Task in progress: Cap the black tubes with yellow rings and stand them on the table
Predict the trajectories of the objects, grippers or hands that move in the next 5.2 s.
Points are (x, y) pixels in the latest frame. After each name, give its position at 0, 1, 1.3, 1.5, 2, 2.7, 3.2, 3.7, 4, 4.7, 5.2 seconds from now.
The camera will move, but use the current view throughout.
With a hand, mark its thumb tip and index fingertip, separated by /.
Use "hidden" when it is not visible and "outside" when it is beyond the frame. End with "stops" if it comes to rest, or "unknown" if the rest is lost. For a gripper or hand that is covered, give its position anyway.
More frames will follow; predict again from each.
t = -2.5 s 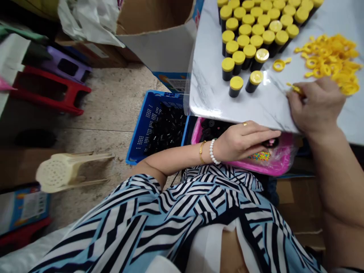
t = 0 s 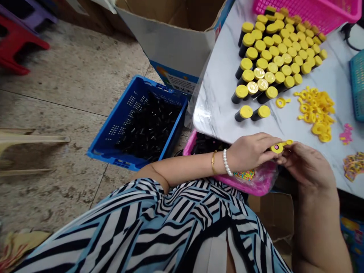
black tube: (272, 149) (267, 147) (269, 149) (269, 147) (271, 147) (268, 142) stops
yellow ring cap: (277, 148) (274, 148) (275, 148) (276, 149) (283, 153) (275, 143) (278, 147) (275, 142) stops
left hand: (278, 153)/(282, 142) (279, 153)/(272, 151) (276, 159)/(276, 149) (274, 152)/(275, 147) (271, 151)/(274, 142) (272, 145)/(267, 138) (280, 140)/(273, 142) (277, 148)/(277, 139) (281, 149)/(276, 139) (278, 151)/(279, 140) (275, 147)/(278, 139)
right hand: (292, 143)/(283, 145) (274, 146)/(277, 144) (279, 145)/(280, 142) (278, 149)/(279, 141) (289, 146)/(290, 142) (278, 138)/(282, 139) (277, 137)/(282, 138) (279, 138)/(281, 139) (277, 135)/(282, 137) (277, 138)/(281, 141) (281, 141)/(282, 144)

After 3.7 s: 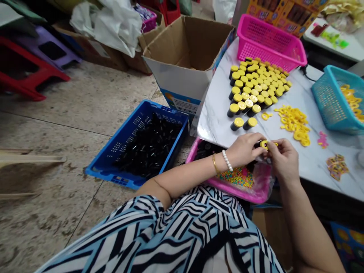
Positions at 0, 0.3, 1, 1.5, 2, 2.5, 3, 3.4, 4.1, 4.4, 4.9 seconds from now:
black tube: (259, 144) (258, 145) (260, 147) (259, 146) (262, 149) (265, 151) (251, 126) (250, 123) (249, 118) stops
yellow ring cap: (264, 144) (264, 144) (264, 145) (263, 145) (265, 143) (263, 145) (253, 122) (252, 112) stops
yellow ring cap: (265, 116) (265, 116) (265, 116) (265, 116) (265, 116) (265, 116) hidden hidden (266, 123) (272, 146) (271, 146)
black tube with yellow cap: (237, 124) (237, 124) (237, 124) (237, 124) (237, 124) (237, 124) (237, 114) (237, 106) stops
black tube with yellow cap: (250, 123) (250, 123) (250, 123) (250, 123) (250, 123) (250, 123) (247, 115) (246, 108) stops
cluster of yellow-capped black tubes: (257, 84) (257, 84) (257, 84) (257, 84) (257, 84) (257, 84) (257, 85) (259, 83) (252, 101) stops
left hand: (267, 150)/(266, 143) (270, 150)/(265, 144) (268, 153)/(268, 143) (266, 150)/(267, 143) (261, 149)/(264, 144) (256, 153)/(261, 148) (238, 125)/(230, 91) (238, 117)/(234, 91) (229, 175)/(230, 172) (223, 163)/(224, 163) (226, 159)/(227, 162)
right hand: (267, 142)/(270, 144) (266, 140)/(271, 142) (266, 142)/(270, 145) (269, 144)/(271, 147) (259, 148)/(265, 143) (258, 146)/(264, 148) (240, 123)/(255, 114) (240, 113)/(245, 109) (263, 131)/(263, 123) (269, 150)/(275, 141) (267, 147)/(272, 140)

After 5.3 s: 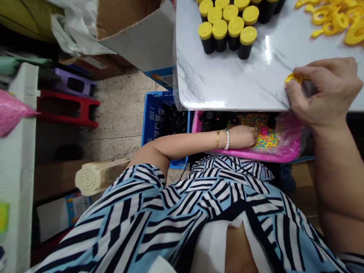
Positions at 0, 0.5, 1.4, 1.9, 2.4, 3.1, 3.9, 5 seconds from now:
yellow ring cap: (294, 80) (294, 80) (303, 78) (311, 75) (319, 72) (266, 71) (261, 75) (287, 63)
black tube: hidden (258, 139) (247, 134) (254, 135) (252, 136) (260, 79) (259, 85) hidden
left hand: (253, 140)/(251, 142) (255, 144)/(265, 137) (244, 136)/(248, 132) (251, 137)/(261, 133) (248, 139)/(255, 137) (261, 86)/(261, 74) (263, 89)/(264, 77) (255, 141)/(251, 143)
right hand: (287, 86)/(296, 73) (287, 87)/(300, 67) (302, 81)/(301, 75) unknown

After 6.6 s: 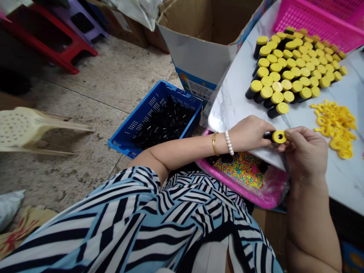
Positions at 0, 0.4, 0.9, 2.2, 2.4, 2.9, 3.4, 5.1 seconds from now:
yellow ring cap: (279, 136) (278, 135) (275, 136) (297, 98) stops
black tube: (268, 136) (268, 135) hidden (291, 104) stops
yellow ring cap: hidden hidden hidden hidden hidden (337, 145) (331, 147) (313, 150)
left hand: (273, 142)/(271, 140) (274, 144)/(273, 141) (282, 139)/(281, 133) (241, 163)/(243, 160) (233, 157)/(234, 156) (241, 170)/(240, 167) (245, 176)/(241, 177) (244, 174)/(243, 176)
right hand: (285, 132)/(287, 135) (281, 131)/(284, 134) (281, 132)/(280, 133) (287, 109)/(297, 103) (297, 128)/(297, 123) unknown

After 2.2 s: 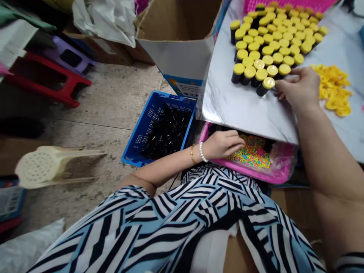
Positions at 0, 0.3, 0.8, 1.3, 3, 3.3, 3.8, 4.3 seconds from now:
yellow ring cap: hidden hidden (335, 104) (328, 108) (309, 114) (312, 113) (286, 110) (261, 110)
black tube: hidden hidden hidden hidden hidden (251, 156) (266, 116) (262, 116)
left hand: (244, 144)/(245, 142) (236, 144)/(237, 142) (247, 153)/(245, 151) (252, 159)/(249, 160) (252, 157)/(250, 159) (248, 160)/(257, 159) (264, 121)/(271, 113) (265, 117)/(267, 114)
right hand: (277, 83)/(286, 75) (290, 98)/(290, 94) unknown

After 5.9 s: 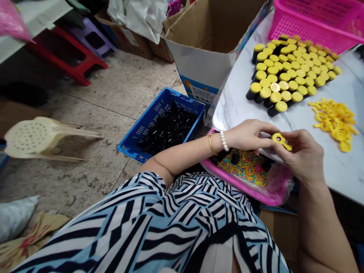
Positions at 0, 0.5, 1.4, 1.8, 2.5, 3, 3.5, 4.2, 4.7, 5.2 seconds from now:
yellow ring cap: (278, 139) (281, 137) (279, 134) (306, 106) (307, 100) stops
black tube: (267, 136) (272, 136) (269, 136) (296, 111) (298, 105) stops
yellow ring cap: hidden hidden hidden hidden (302, 140) (300, 140) (301, 140) (297, 138) (279, 134) (289, 137)
black tube: hidden hidden hidden hidden hidden (248, 171) (248, 170) (271, 133) (268, 135) (272, 135)
left hand: (273, 141)/(284, 135) (277, 147)/(284, 132) (272, 145)/(276, 136) (273, 147)/(276, 125) (236, 160)/(239, 161) (246, 176)/(252, 172) (245, 175)/(253, 172) (267, 139)/(277, 130) (271, 139)/(272, 135) (272, 141)/(271, 133)
right hand: (272, 144)/(282, 135) (278, 150)/(286, 129) (275, 138)/(273, 136) (294, 107)/(300, 109) (310, 141)/(315, 142) (307, 141)/(313, 140) (307, 141)/(312, 141) (293, 141)/(301, 134) (276, 140)/(279, 128) (294, 135)/(293, 126)

